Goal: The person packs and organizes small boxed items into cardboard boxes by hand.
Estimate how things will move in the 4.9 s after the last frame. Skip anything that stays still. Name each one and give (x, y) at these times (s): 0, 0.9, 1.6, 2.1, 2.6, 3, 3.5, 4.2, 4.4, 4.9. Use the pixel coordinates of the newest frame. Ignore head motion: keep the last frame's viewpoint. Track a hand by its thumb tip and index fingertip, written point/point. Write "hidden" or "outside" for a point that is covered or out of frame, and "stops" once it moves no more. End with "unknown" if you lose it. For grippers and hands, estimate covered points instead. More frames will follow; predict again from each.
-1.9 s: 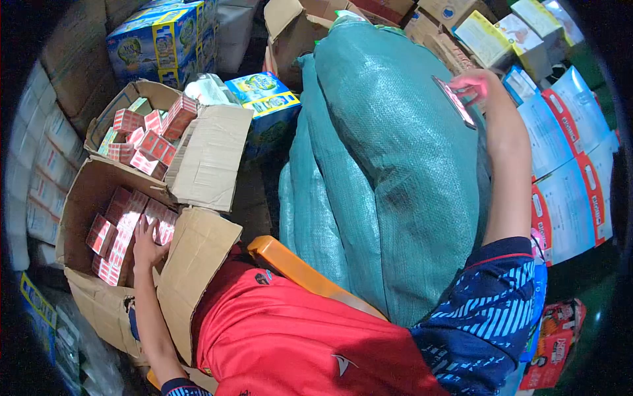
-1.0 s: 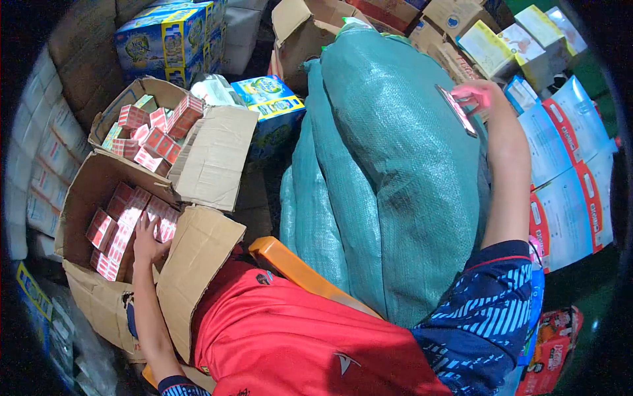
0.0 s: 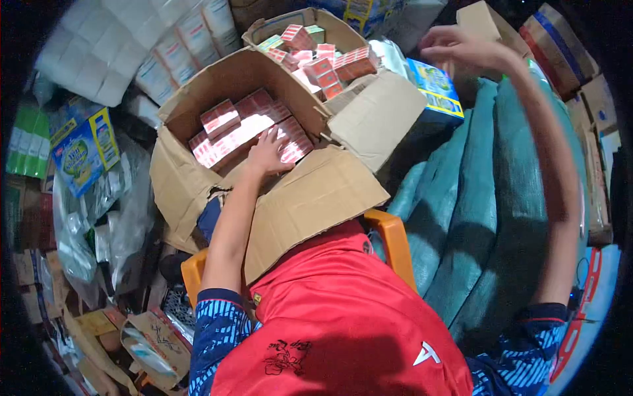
left hand: (289, 168)/(286, 138) (269, 138)/(263, 142) (267, 140)/(261, 144) (269, 140)/(263, 146) (271, 144)/(264, 147) (295, 157)/(256, 128) (284, 161)/(285, 129) (290, 168)/(284, 130) (287, 167)/(285, 130) (294, 160)/(280, 121)
right hand: (426, 55)/(422, 50) (382, 75)/(367, 71) (368, 81)/(342, 77) (381, 95)/(359, 88) (422, 106)/(417, 99) (436, 115)/(430, 113) (442, 112)/(435, 110) (444, 110)/(432, 106) (444, 109)/(432, 105) (450, 110)/(437, 105)

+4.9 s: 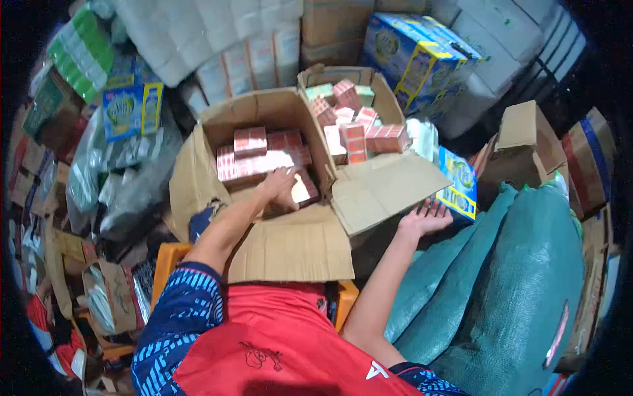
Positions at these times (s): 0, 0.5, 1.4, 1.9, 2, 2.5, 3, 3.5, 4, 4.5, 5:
red and white multipack of small boxes: (300, 188) (317, 88) (357, 112) stops
red and white multipack of small boxes: (250, 141) (250, 141) (250, 141) (252, 141) (252, 141) (263, 138) (297, 186) (305, 178) (297, 180) stops
left hand: (295, 209)/(298, 170) (296, 89)/(335, 107) (290, 113)/(282, 108) (256, 171)/(256, 133) (255, 163)/(253, 137) (262, 145)/(262, 119) (287, 196)/(291, 179) (299, 184)/(294, 177) (366, 137)/(369, 120) (359, 135)/(375, 125) (350, 136)/(343, 125)
right hand: (452, 212)/(443, 204) (431, 182)/(418, 162) (433, 183)/(419, 168) (431, 182)/(418, 169) (430, 181)/(417, 168) (428, 179)/(415, 167) (430, 181)/(418, 169) (426, 179)/(416, 170) (424, 188)/(412, 174) (418, 183)/(407, 172) (394, 166)/(372, 154)

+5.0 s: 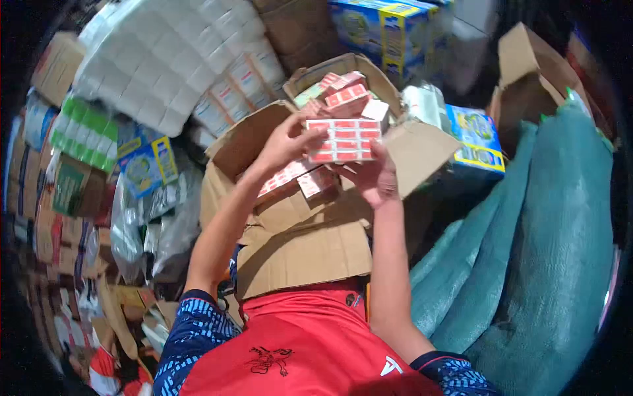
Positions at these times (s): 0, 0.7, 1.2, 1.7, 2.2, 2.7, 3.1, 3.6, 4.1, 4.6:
red and white multipack of small boxes: (343, 140) (285, 198) (281, 205) (284, 196) stops
red and white multipack of small boxes: (376, 112) (376, 112) (376, 112) (376, 112) (376, 112) (375, 107) (332, 155) (283, 190) (256, 180) (272, 159)
left hand: (321, 130)/(319, 121) (279, 221)/(274, 182) (279, 216)/(277, 196) (289, 196)/(288, 183) (332, 91)/(331, 90) (387, 114)/(371, 94) (315, 129)/(294, 115) (282, 185)/(259, 169) (261, 173)/(243, 168) (259, 147)/(267, 150)
right hand: (377, 144)/(356, 139) (289, 184)/(290, 178) (303, 171)/(306, 167) (299, 176)/(299, 169) (372, 146)/(348, 140) (395, 154)/(366, 154) (363, 140)/(333, 137) (304, 166)/(303, 167) (319, 157)/(315, 154) (322, 155)/(315, 154)

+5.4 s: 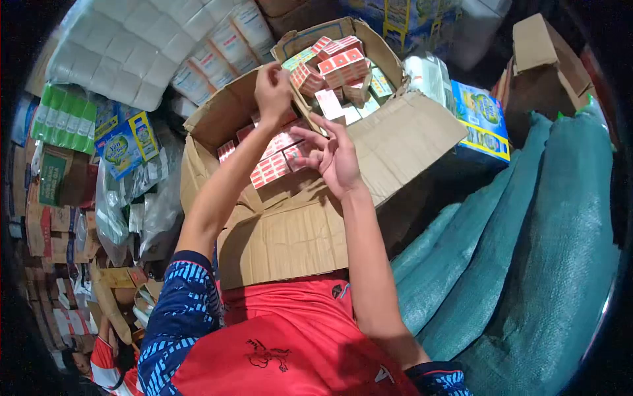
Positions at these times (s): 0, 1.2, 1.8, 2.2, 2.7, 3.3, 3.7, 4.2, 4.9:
red and white multipack of small boxes: (343, 68) (364, 124) (260, 142) (232, 159) (265, 162) (254, 165) (257, 166) (254, 165) (233, 157)
left hand: (286, 70)/(279, 63) (352, 147)/(346, 99) (246, 152)/(235, 142) (222, 148)/(236, 147) (250, 151)/(260, 148) (247, 156)/(255, 157) (253, 158)/(266, 160) (248, 159)/(258, 164) (243, 154)/(249, 151)
right hand: (330, 122)/(310, 118) (387, 110)/(374, 107) (333, 125)/(328, 99) (360, 115)/(346, 99) (372, 114)/(350, 100) (378, 116)/(358, 101) (377, 117)/(356, 105) (375, 117)/(353, 106) (384, 116)/(362, 105)

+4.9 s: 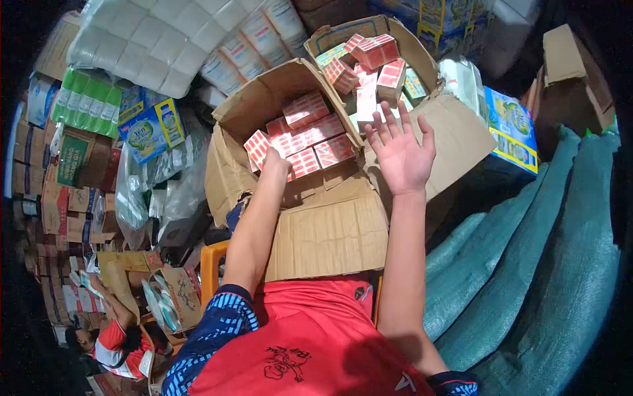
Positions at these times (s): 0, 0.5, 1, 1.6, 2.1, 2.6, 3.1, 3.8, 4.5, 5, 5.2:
red and white multipack of small boxes: (261, 149) (256, 149) (249, 149) stops
red and white multipack of small boxes: (366, 99) (366, 99) (366, 99) (366, 99) (378, 99) (404, 92) (345, 123) (263, 120) (268, 118) (270, 124) (270, 124)
left hand: (272, 147)/(278, 144) (250, 156)/(260, 155) (269, 149)/(264, 159) (250, 152)/(256, 146) (386, 88)/(377, 70) (393, 98)/(383, 70) (351, 155)/(331, 104) (261, 132)/(263, 104) (270, 121)/(266, 106) (273, 130)/(270, 113) (273, 130)/(271, 116)
right hand: (423, 119)/(401, 105) (420, 119)/(397, 106) (421, 118)/(399, 105) (421, 120)/(400, 106) (425, 131)/(408, 127) (424, 128)/(405, 130) (387, 111)/(345, 104) (352, 125)/(347, 113) (355, 121)/(347, 112) stops

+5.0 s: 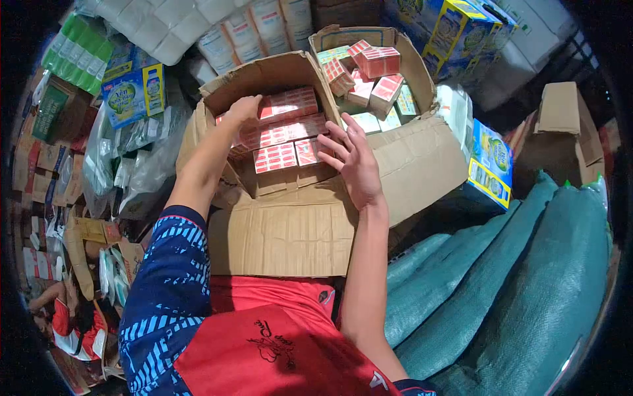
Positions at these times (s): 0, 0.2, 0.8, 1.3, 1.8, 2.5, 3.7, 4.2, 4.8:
red and white multipack of small boxes: (337, 76) (337, 76) (337, 76) (337, 76) (337, 76) (337, 76) (337, 76) (342, 75) (353, 77)
left hand: (257, 118)/(257, 100) (257, 117)/(258, 103) (321, 161)/(325, 152) outside outside outside (363, 176)/(369, 168) (353, 87)/(351, 84) (357, 77)/(369, 71)
right hand: (354, 131)/(344, 117) (356, 130)/(345, 117) (366, 130)/(352, 117) (363, 131)/(350, 118) (362, 130)/(350, 118) (362, 130)/(347, 117) (364, 136)/(352, 124) (398, 153)/(381, 140) (401, 149)/(384, 139)

